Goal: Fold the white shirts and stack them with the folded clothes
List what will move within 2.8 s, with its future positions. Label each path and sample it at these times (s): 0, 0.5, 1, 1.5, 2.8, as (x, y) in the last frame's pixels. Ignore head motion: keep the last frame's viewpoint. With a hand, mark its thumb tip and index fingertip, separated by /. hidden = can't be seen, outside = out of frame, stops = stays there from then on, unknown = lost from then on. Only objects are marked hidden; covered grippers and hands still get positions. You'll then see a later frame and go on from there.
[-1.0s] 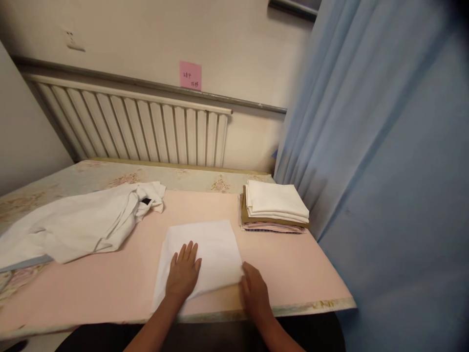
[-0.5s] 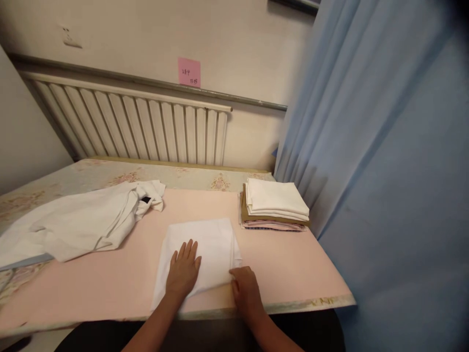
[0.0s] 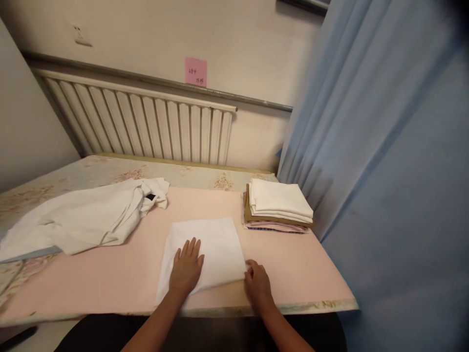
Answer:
folded white shirt: (205, 255) (204, 257) (201, 257) (219, 222) (281, 189)
left hand: (200, 256)/(200, 241) (175, 258)/(169, 251) (175, 250)/(174, 257) (191, 214)/(195, 208) (260, 189)/(258, 187)
right hand: (251, 272)/(246, 262) (243, 259)/(243, 264) (230, 244)/(232, 248) (247, 211)/(244, 205) (300, 183)/(301, 178)

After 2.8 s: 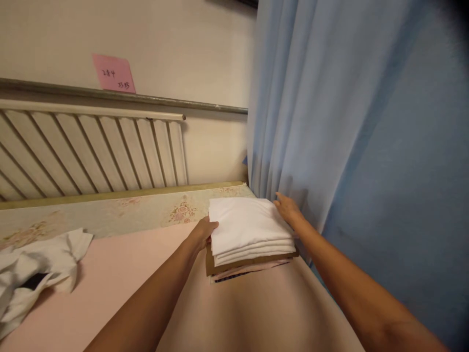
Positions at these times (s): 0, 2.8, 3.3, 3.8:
white button-up shirt: (26, 274) hidden hidden outside
right hand: (273, 202)/(272, 193) outside outside outside

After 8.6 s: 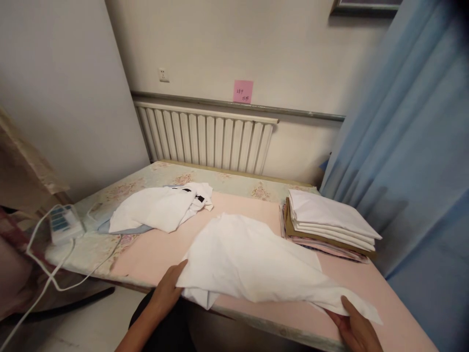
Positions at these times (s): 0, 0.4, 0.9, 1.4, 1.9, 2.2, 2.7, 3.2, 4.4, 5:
white button-up shirt: (256, 264) (282, 263) (253, 219) (200, 235) (198, 235) (204, 239) (200, 236) (198, 236) (205, 243) (203, 244)
left hand: (184, 278)/(188, 262) (210, 278)/(217, 268) (244, 283)/(246, 273) (238, 272)/(238, 266) (241, 273)/(240, 267) (252, 281)/(253, 277) (240, 278)/(240, 278) (246, 285)/(255, 278) (254, 295)/(255, 291) (248, 279)/(250, 281)

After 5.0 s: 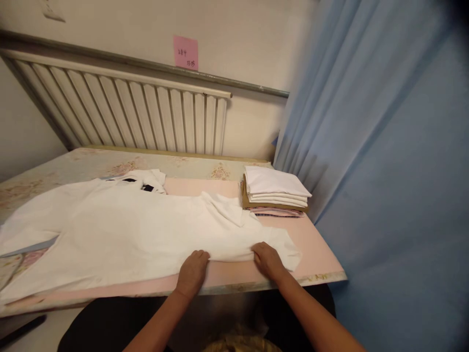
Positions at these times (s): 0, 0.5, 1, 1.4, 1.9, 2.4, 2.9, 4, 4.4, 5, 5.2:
left hand: (205, 260)/(208, 260) (211, 267)/(209, 267) (214, 267)/(211, 267) (210, 266)/(212, 269) (209, 271)/(211, 273) (217, 269)/(215, 270) (214, 269)/(216, 259) stops
right hand: (258, 254)/(252, 252) (260, 255)/(254, 256) (261, 256)/(255, 257) (261, 258)/(257, 261) (264, 261)/(259, 259) (286, 241)/(284, 236) (270, 230)/(266, 228) (280, 248)/(276, 245) (297, 247)/(300, 243) (297, 249)/(296, 246) (295, 250)/(293, 247)

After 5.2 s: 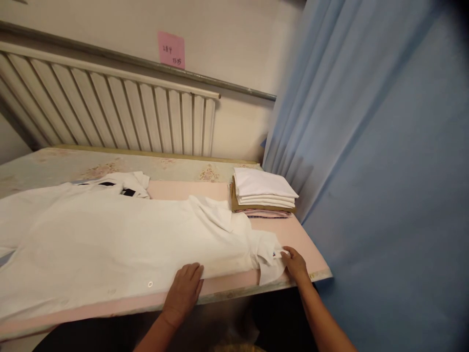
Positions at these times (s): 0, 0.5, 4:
white button-up shirt: (128, 249) (128, 249) (158, 252)
left hand: (199, 277)/(204, 268) (195, 273)/(200, 275) outside
right hand: (284, 252)/(283, 249) (288, 255)/(284, 249) (210, 276)/(206, 264)

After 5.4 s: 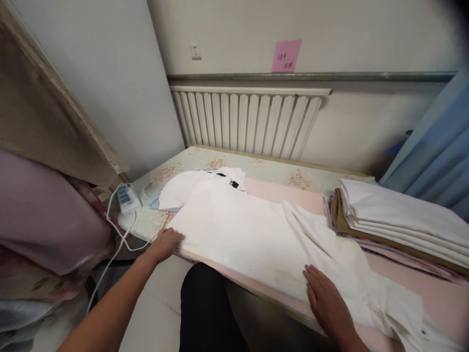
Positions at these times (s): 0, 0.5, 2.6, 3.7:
white button-up shirt: (258, 240) (258, 239) (257, 237) (243, 230)
left hand: (175, 244)/(182, 243) (169, 235)/(170, 234) (170, 230)/(165, 233) unknown
right hand: (307, 287)/(303, 271) (307, 286)/(303, 271) (299, 281)/(291, 268) (299, 277)/(289, 263)

